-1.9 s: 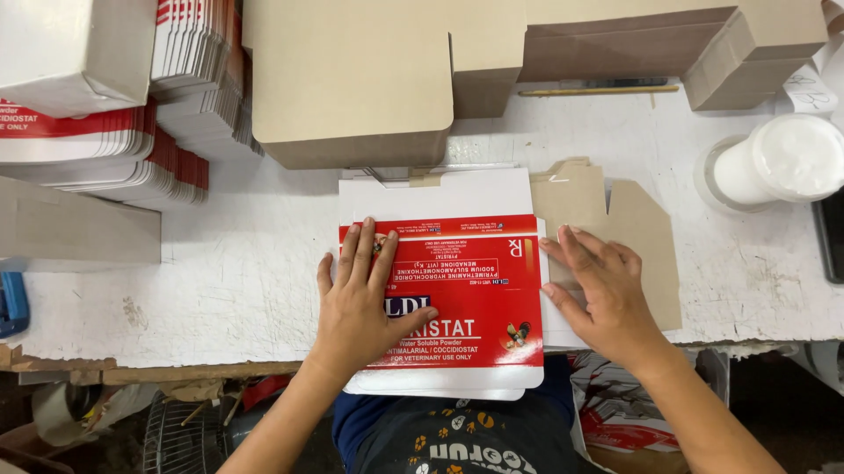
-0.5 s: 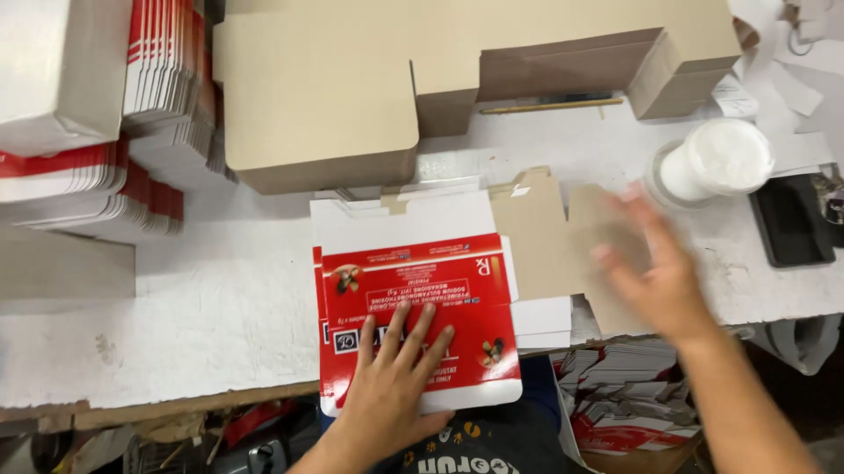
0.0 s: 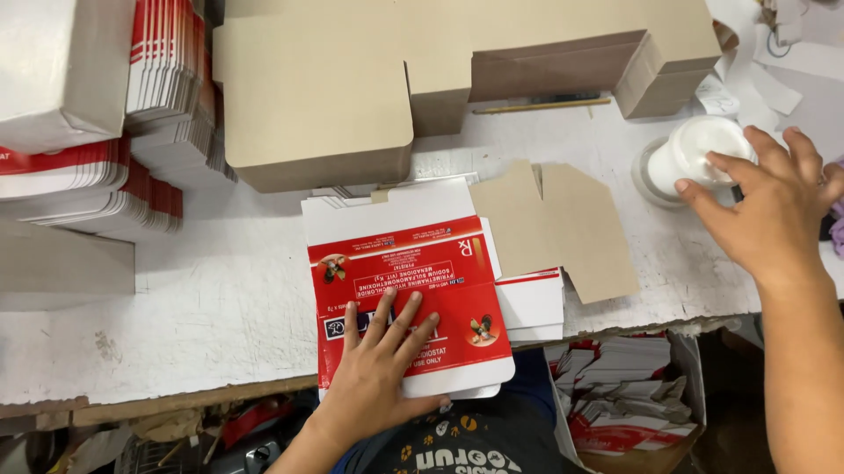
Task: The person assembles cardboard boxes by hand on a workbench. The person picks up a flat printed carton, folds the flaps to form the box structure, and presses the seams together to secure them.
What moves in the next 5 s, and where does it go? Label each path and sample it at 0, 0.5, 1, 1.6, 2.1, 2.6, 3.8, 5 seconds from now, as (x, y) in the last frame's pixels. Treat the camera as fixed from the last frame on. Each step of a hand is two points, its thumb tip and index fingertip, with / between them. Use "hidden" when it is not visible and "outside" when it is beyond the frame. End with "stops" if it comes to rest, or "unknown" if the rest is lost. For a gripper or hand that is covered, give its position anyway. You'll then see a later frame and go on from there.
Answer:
red and white printed carton: (446, 287) (447, 289) (444, 292) (446, 291) (447, 291) (444, 295) (434, 286) (429, 294)
left hand: (444, 403)/(432, 318) (439, 396)/(431, 322) (433, 403)/(416, 319) (437, 407)/(418, 320) (440, 407)/(420, 319) (397, 342)/(363, 278) (393, 324)/(355, 268) (287, 145)/(222, 113)
right hand: (684, 195)/(719, 176) (681, 194)/(706, 167) (707, 210)/(689, 183) (515, 253)/(500, 244) (523, 287)/(501, 278) (647, 258)/(641, 203) (503, 286)/(525, 221) (500, 288)/(523, 221)

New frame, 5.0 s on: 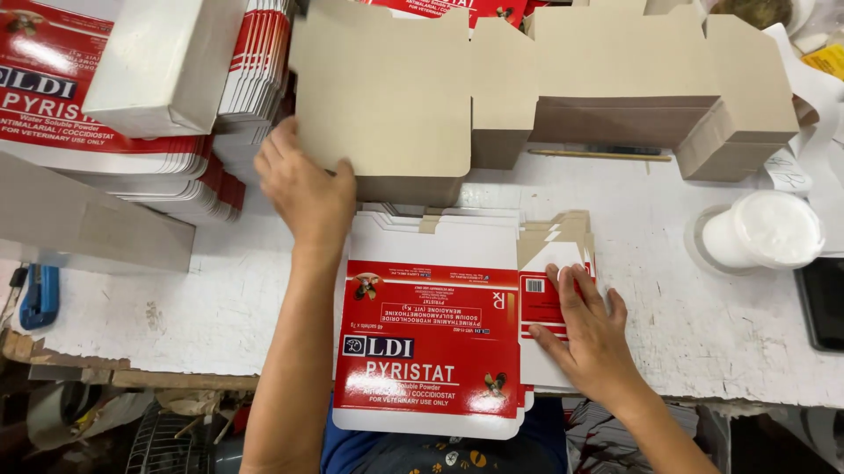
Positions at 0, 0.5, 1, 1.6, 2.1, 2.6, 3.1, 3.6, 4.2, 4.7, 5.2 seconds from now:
red and white printed carton: (501, 72) (513, 67) (473, 144) (484, 307) (482, 313) (485, 320) (482, 319) (483, 314) (484, 317) (470, 321) (472, 315)
left hand: (348, 161)/(294, 125) (323, 120)/(326, 20) (405, 154)/(368, 99) (398, 302)/(381, 261) (412, 333)/(390, 272) (409, 341)/(394, 276) (411, 341)/(395, 278) (411, 339)/(396, 275) (409, 340)/(395, 277) (410, 339)/(389, 276) (419, 345)/(391, 276)
right hand: (532, 330)/(565, 266) (535, 329)/(571, 263) (553, 320)/(592, 261) (551, 321)/(597, 262) (554, 326)/(573, 262) (565, 326)/(563, 264) (571, 296)/(548, 276) (572, 338)/(546, 318) (650, 322)/(637, 284) (557, 313)/(566, 264) (551, 310)/(574, 260)

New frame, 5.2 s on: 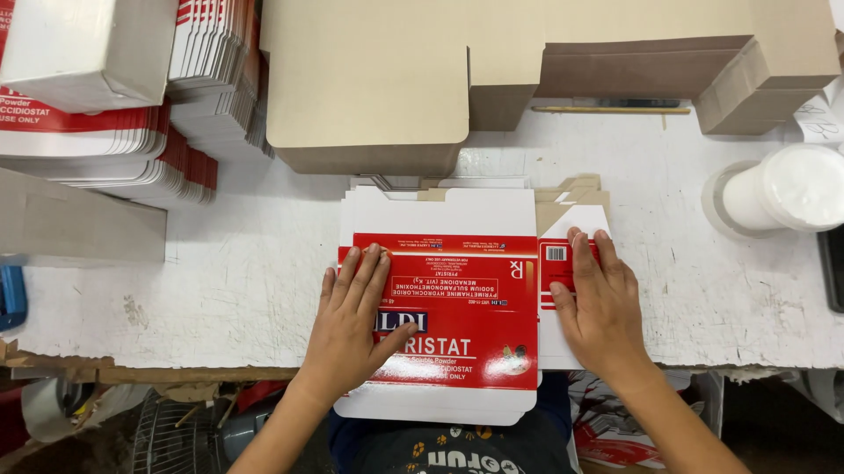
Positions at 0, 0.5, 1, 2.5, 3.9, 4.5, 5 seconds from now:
red and white printed carton: (472, 298) (472, 298) (465, 303) (464, 334) hidden hidden hidden
red and white printed carton: (504, 33) (504, 33) (496, 27) (492, 187) (485, 303) stops
left hand: (416, 329)/(383, 258) (416, 331)/(383, 257) (321, 134)/(250, 120) (392, 223)/(367, 138) (422, 345)/(387, 264) stops
right hand: (555, 287)/(581, 233) (552, 287)/(585, 228) (547, 292)/(585, 224) (543, 289)/(662, 240) (567, 316)/(588, 225) (571, 273)/(550, 247) (571, 284)/(549, 259)

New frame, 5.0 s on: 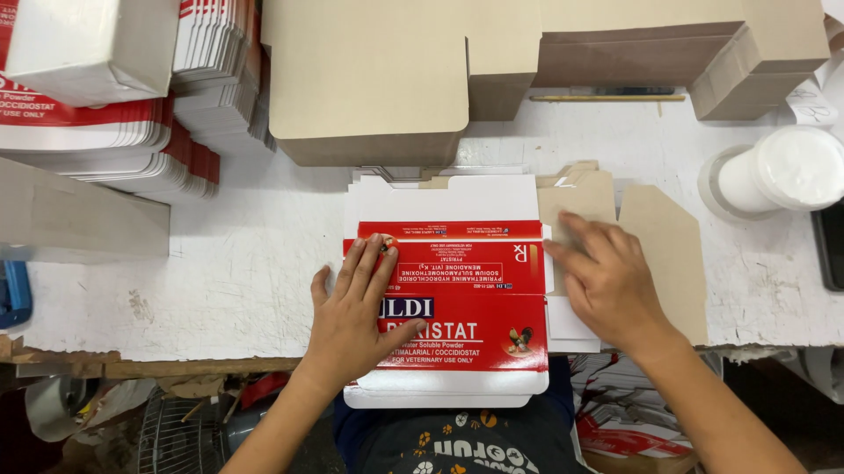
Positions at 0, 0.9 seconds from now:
right hand: (572, 268)/(549, 244) (705, 269)/(725, 212)

